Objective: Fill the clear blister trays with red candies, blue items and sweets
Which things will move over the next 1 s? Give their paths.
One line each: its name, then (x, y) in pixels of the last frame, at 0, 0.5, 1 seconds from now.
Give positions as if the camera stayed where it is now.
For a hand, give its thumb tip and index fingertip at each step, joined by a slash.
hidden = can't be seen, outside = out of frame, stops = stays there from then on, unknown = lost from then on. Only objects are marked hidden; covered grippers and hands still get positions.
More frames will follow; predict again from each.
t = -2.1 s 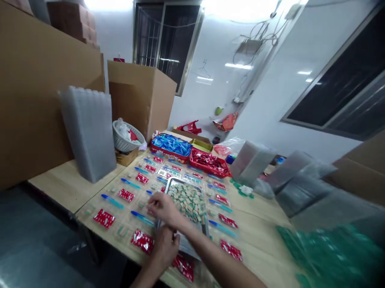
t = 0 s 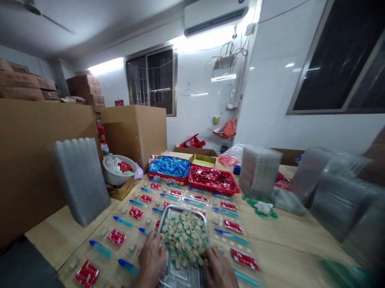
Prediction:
left hand: (157, 247)/(160, 237) (150, 243)/(155, 236) (151, 242)/(158, 232)
right hand: (207, 263)/(200, 253) (212, 259)/(206, 256) (209, 261)/(209, 260)

